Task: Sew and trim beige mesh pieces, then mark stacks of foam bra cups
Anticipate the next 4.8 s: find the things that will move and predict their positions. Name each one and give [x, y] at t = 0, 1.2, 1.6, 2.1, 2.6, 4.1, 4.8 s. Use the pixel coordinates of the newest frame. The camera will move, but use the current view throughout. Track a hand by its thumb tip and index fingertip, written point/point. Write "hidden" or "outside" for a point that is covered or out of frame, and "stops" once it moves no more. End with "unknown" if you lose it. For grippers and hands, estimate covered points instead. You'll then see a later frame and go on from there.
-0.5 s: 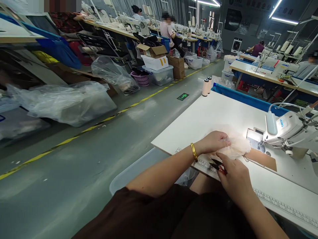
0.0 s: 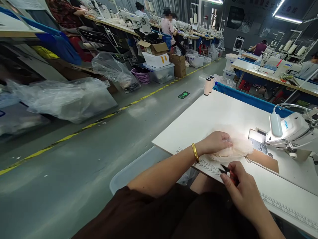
bundle of beige mesh pieces: [235, 147] [241, 149] [229, 150] [237, 155] [235, 158] [251, 171] [256, 192]
orange thread snips: [227, 172] [282, 186] outside stops
left hand: [233, 145]/[226, 147] [234, 173]/[236, 161] [232, 133]/[219, 127] [239, 156]/[230, 149] [243, 156]/[235, 152] [259, 172]/[251, 165] [265, 197]/[255, 178]
right hand: [222, 175]/[226, 174] [268, 179]/[269, 169] [229, 169]/[228, 157] [235, 180]/[230, 174] [278, 169]/[273, 163] [252, 193]/[249, 180] [266, 208]/[266, 181]

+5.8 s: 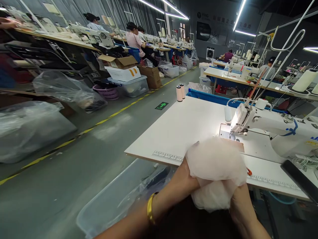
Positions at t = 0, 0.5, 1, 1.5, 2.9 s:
bundle of beige mesh pieces: [216, 173] [215, 175] [211, 175] [217, 164] [223, 168]
left hand: [213, 180]/[200, 143] [200, 157]/[193, 140] [195, 148]/[195, 142] [213, 177]/[214, 160] [217, 190]/[220, 175]
right hand: [222, 172]/[227, 153] [221, 172]/[227, 156] [220, 172]/[228, 157] [217, 171]/[229, 157] [229, 164]/[229, 153]

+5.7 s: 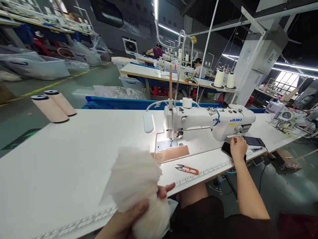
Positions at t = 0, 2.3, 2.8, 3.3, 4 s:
bundle of beige mesh pieces: [138, 189] hidden hidden outside hidden
thin rubber band: hidden outside [133, 193] outside hidden
right hand: [235, 139]/[234, 140] outside [121, 197]/[125, 170] outside unknown

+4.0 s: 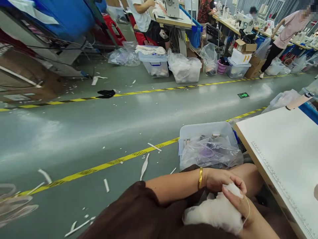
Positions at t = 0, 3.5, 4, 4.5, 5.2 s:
purple paper ticket with QR code: hidden hidden outside outside [294, 172]

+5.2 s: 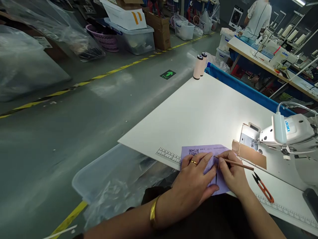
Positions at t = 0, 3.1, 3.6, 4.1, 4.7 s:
purple paper ticket with QR code: [206, 163] outside outside [264, 174] [217, 155]
orange-brown pencil: [236, 163] outside stops
black smartphone: hidden [299, 196] [313, 225] [259, 202] [237, 181]
right hand: [221, 158]/[218, 160] [304, 211]/[312, 200] outside/[304, 205] outside/[266, 189] [243, 206]/[240, 171]

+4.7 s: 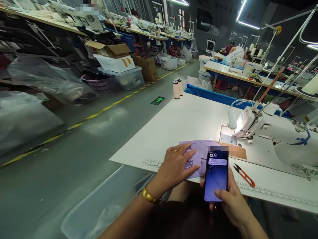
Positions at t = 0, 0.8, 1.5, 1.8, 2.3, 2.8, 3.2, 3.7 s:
purple paper ticket with QR code: [199, 157] [201, 157] [200, 157] [201, 157] [200, 157] [199, 157] [201, 161] [209, 156]
black smartphone: [217, 175] [221, 175] [218, 176] [219, 178] [217, 175] [215, 176] [215, 186] [190, 198]
left hand: [198, 165]/[196, 151] [199, 165]/[197, 151] [199, 164]/[197, 151] [199, 165]/[197, 151] [198, 164]/[196, 151] [198, 166]/[196, 151] [195, 173]/[195, 151] [188, 170]/[191, 154]
right hand: [214, 189]/[217, 164] [215, 187]/[221, 166] [220, 186]/[218, 167] [216, 188]/[218, 169] [216, 195]/[218, 165] [219, 197]/[217, 165] [219, 170]/[212, 163] [198, 192]/[192, 175]

